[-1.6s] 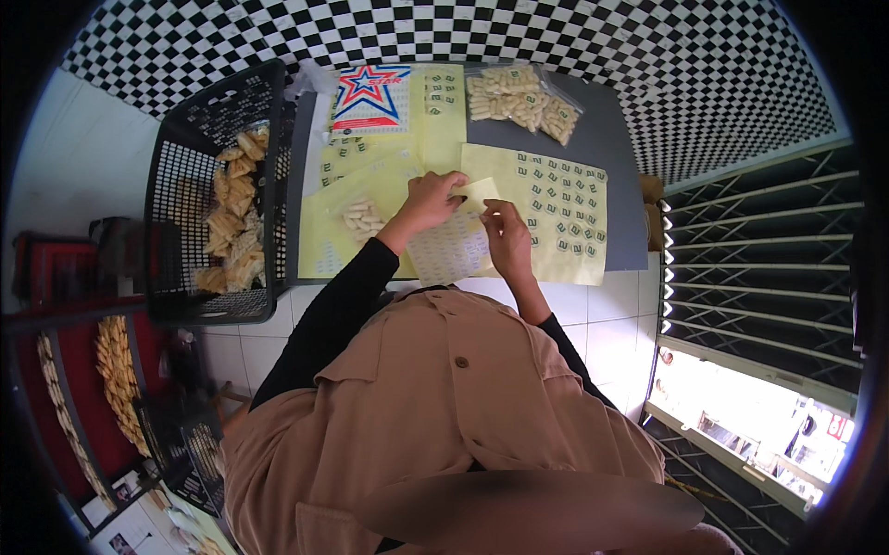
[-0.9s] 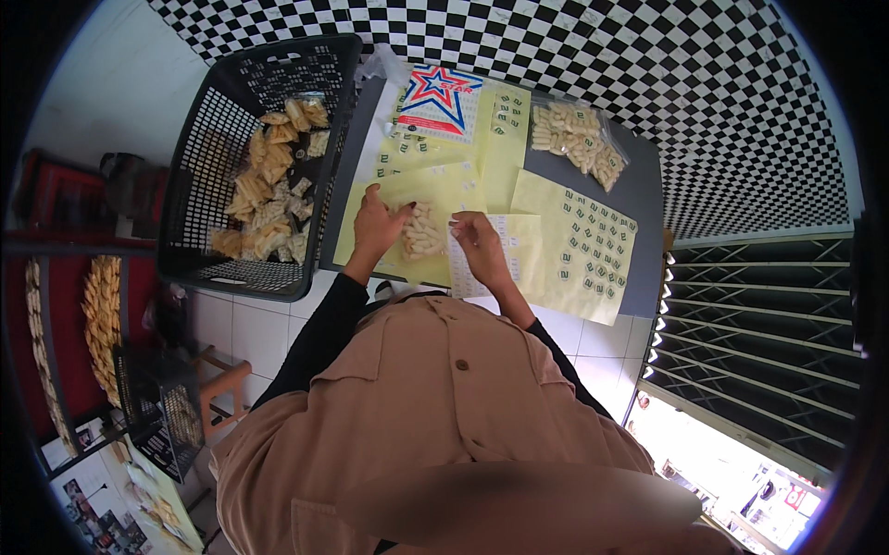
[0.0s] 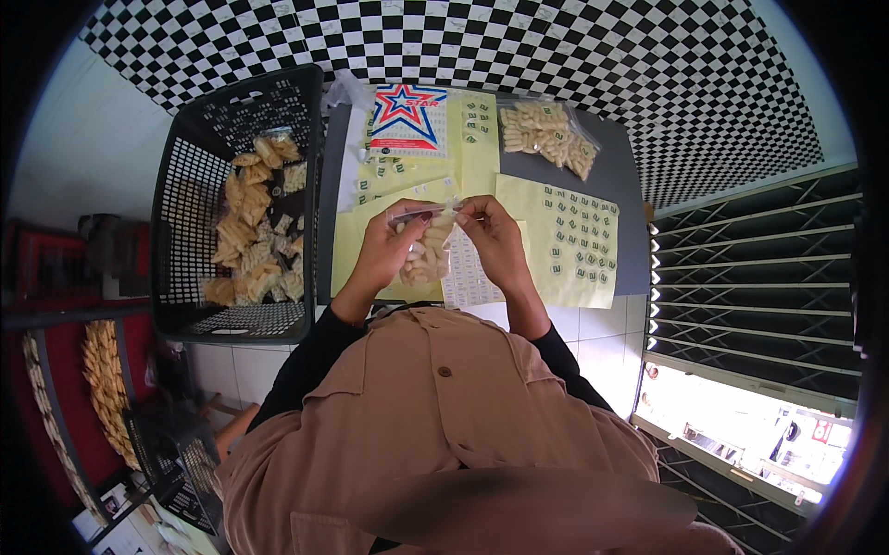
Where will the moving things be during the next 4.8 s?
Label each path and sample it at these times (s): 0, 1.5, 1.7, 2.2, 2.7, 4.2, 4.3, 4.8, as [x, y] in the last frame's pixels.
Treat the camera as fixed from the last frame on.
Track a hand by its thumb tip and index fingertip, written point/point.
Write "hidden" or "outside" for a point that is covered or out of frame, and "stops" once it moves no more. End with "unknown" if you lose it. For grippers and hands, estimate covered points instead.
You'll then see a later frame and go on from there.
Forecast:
clear bag of pale snack sticks: [426, 250] [459, 266] [474, 270] [498, 272] [498, 269] [528, 237] [526, 235] [554, 195]
left hand: [427, 220]/[436, 212] [465, 234]/[468, 235] [480, 231]/[483, 237] [510, 240]/[512, 244] [508, 232]/[511, 239] [539, 239]/[531, 233] [531, 235]/[522, 232] [492, 216]/[493, 214]
right hand: [460, 219]/[464, 215] [501, 237]/[495, 229] [580, 245]/[580, 239] [589, 258]/[589, 258] [595, 257]/[596, 255] [531, 246]/[540, 251] [529, 244]/[537, 250] [566, 197]/[573, 199]

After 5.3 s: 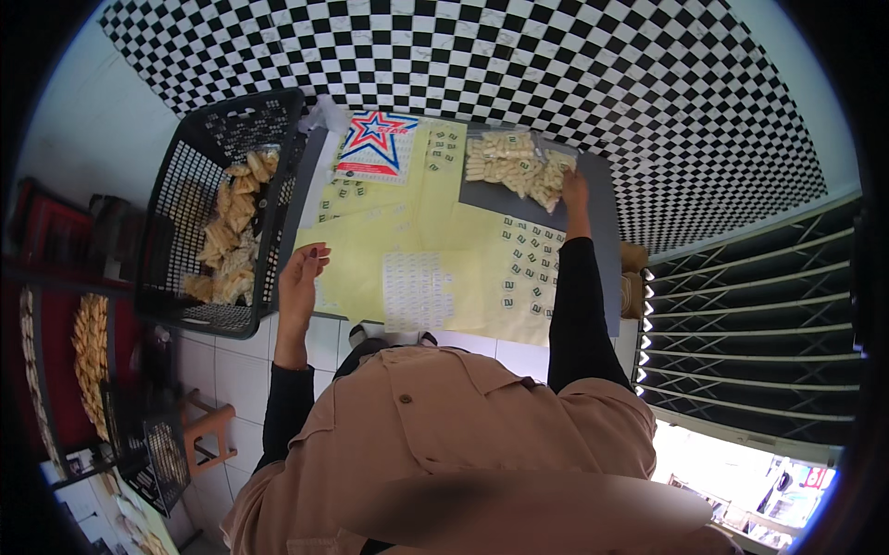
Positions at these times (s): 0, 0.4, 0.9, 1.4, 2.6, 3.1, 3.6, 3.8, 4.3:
clear bag of pale snack sticks: hidden hidden hidden [294, 285] [367, 265] stops
left hand: [313, 251]/[324, 247] [218, 244]/[225, 237] [249, 248]/[245, 246] [293, 296]/[293, 282] [350, 188]/[348, 130] unknown
right hand: [563, 165]/[574, 168] [557, 171]/[565, 157] [541, 218]/[546, 207] [539, 302]/[545, 292] [536, 295]/[541, 286] [534, 299]/[538, 291] [506, 297]/[509, 288] [475, 296]/[479, 287] [480, 305]/[484, 298]

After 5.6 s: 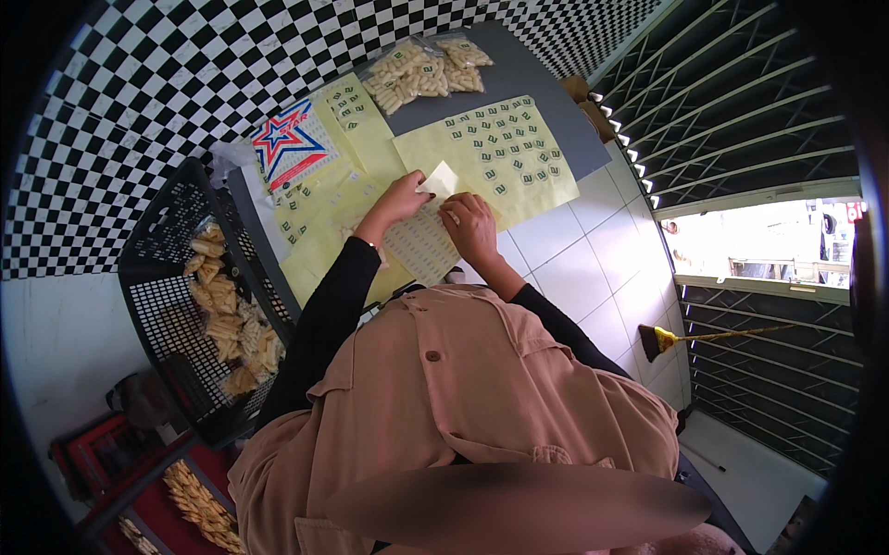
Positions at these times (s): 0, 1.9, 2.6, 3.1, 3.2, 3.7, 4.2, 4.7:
clear bag of pale snack sticks: [359, 244] [359, 244] [359, 244] [364, 245] [365, 245] [370, 246] [367, 242] [382, 237]
yellow sheet of small white labels: [425, 229] [446, 230] [432, 233] stops
left hand: [431, 196]/[424, 183] [438, 195]/[434, 185] [402, 194]/[405, 190] [386, 203]/[385, 201] [387, 203]/[382, 202] [363, 223]/[320, 210] [350, 215]/[344, 213] [357, 211]/[356, 212]
right hand: [444, 216]/[446, 211] [460, 188]/[457, 187] [415, 198]/[414, 190] [399, 193]/[401, 187] [398, 192]/[399, 187] [416, 190]/[417, 186] [403, 202]/[403, 198] [388, 194]/[392, 190]

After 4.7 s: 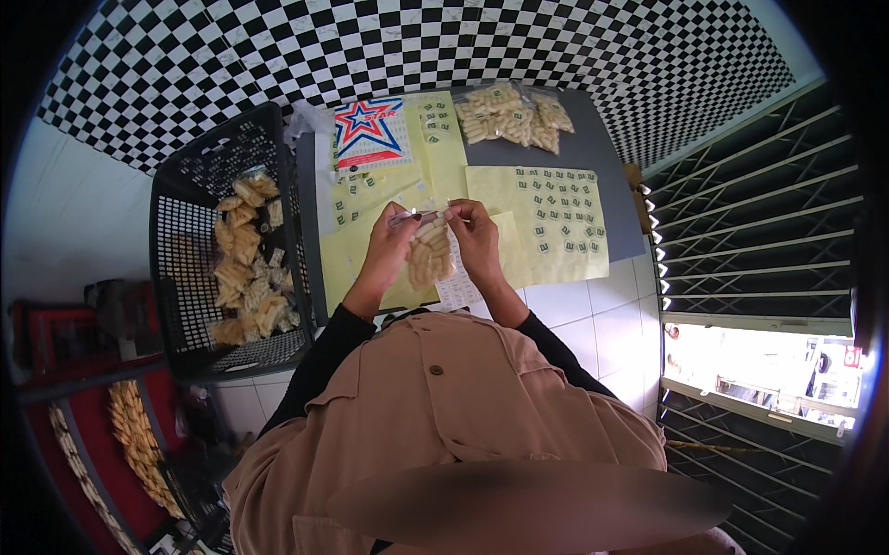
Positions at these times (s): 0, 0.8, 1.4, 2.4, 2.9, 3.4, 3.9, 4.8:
clear bag of pale snack sticks: [429, 251] [448, 248] [463, 250] [452, 250] [443, 247] stops
left hand: [416, 219]/[415, 220] [439, 217]/[431, 223] [470, 224]/[456, 216] [456, 216]/[439, 193] [504, 271]/[506, 246] [501, 273]/[504, 247] [501, 273]/[505, 247] [438, 251]/[410, 227]
right hand: [449, 214]/[452, 213] [468, 214]/[476, 214] [485, 218]/[486, 216] [556, 219]/[553, 214] [591, 238]/[596, 233] [595, 234]/[596, 234] [611, 229]/[611, 228] [481, 248]/[482, 243]

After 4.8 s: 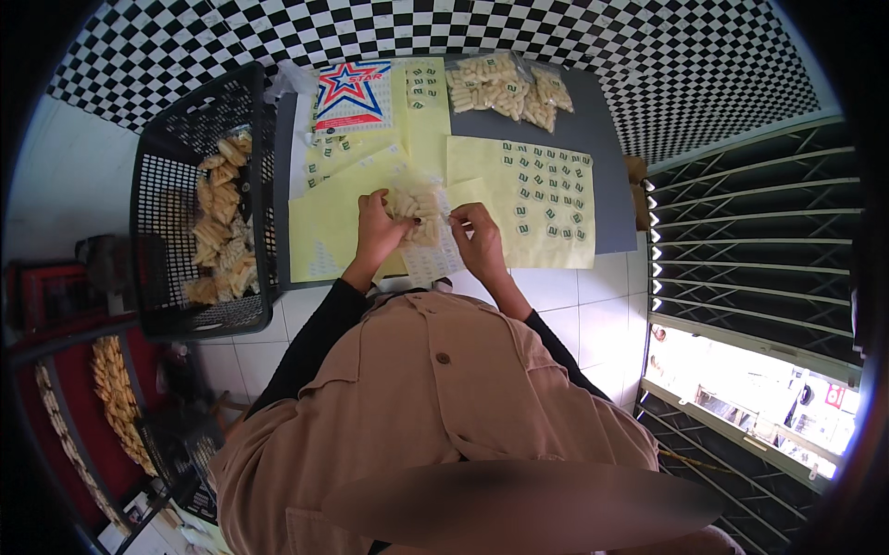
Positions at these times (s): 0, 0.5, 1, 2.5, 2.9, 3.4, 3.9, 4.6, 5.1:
clear bag of pale snack sticks: [415, 215] [421, 205] [408, 186] [427, 200] [487, 148] [538, 93] [541, 88] [548, 85] [548, 85]
left hand: [412, 222]/[386, 194] [413, 213]/[403, 192] [408, 200]/[407, 177] [423, 201]/[420, 190] [410, 178]/[416, 169] [302, 208]/[312, 196] [192, 221]/[194, 212] [251, 242]/[250, 244] [246, 254]/[238, 238]
right hand: [455, 222]/[457, 217] [442, 215]/[442, 213] [426, 208]/[430, 200] [439, 197]/[447, 208] [512, 145]/[513, 146] [548, 78]/[562, 79] [551, 109]/[560, 101] [538, 204]/[543, 195] [536, 228]/[542, 217]

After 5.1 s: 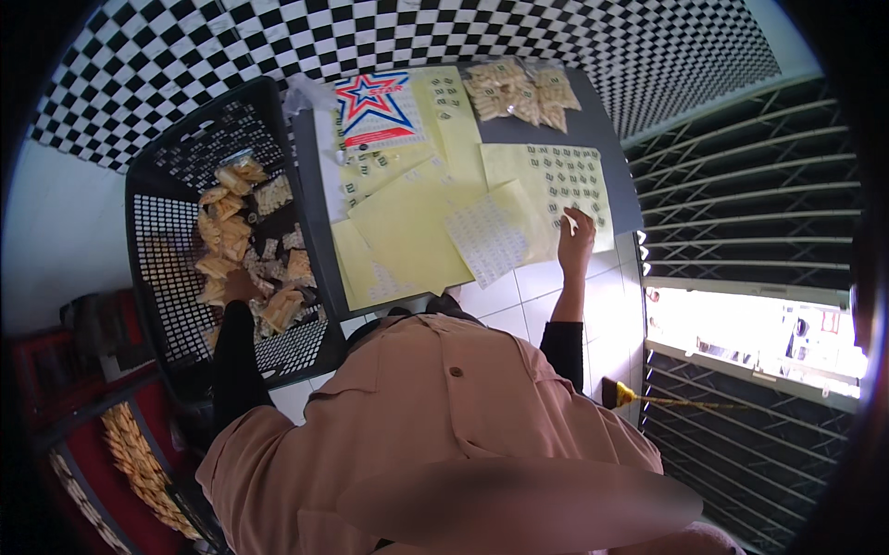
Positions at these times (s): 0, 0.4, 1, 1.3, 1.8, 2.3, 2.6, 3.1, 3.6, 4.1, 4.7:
clear bag of pale snack sticks: [250, 287] [222, 232] [452, 220] [470, 210] [470, 210] [470, 210] [470, 210] [470, 210] [470, 210] [470, 210] [465, 204]
left hand: [258, 291]/[245, 276] [234, 220]/[203, 207] [452, 204]/[427, 180] [458, 198]/[431, 175] [524, 247]/[531, 220] [525, 246]/[529, 218] [523, 246]/[527, 219] [523, 246]/[528, 220] [520, 232]/[526, 210] [458, 222]/[470, 202] [453, 209]/[456, 194]
right hand: [562, 220]/[566, 210] [544, 218]/[549, 208] [555, 220]/[562, 211] [569, 218]/[574, 210] [562, 215]/[570, 208] [551, 197]/[555, 192] [554, 189]/[556, 191] [560, 183]/[561, 184] [571, 182]/[573, 179] [556, 198]/[558, 196] [576, 241]/[576, 240]

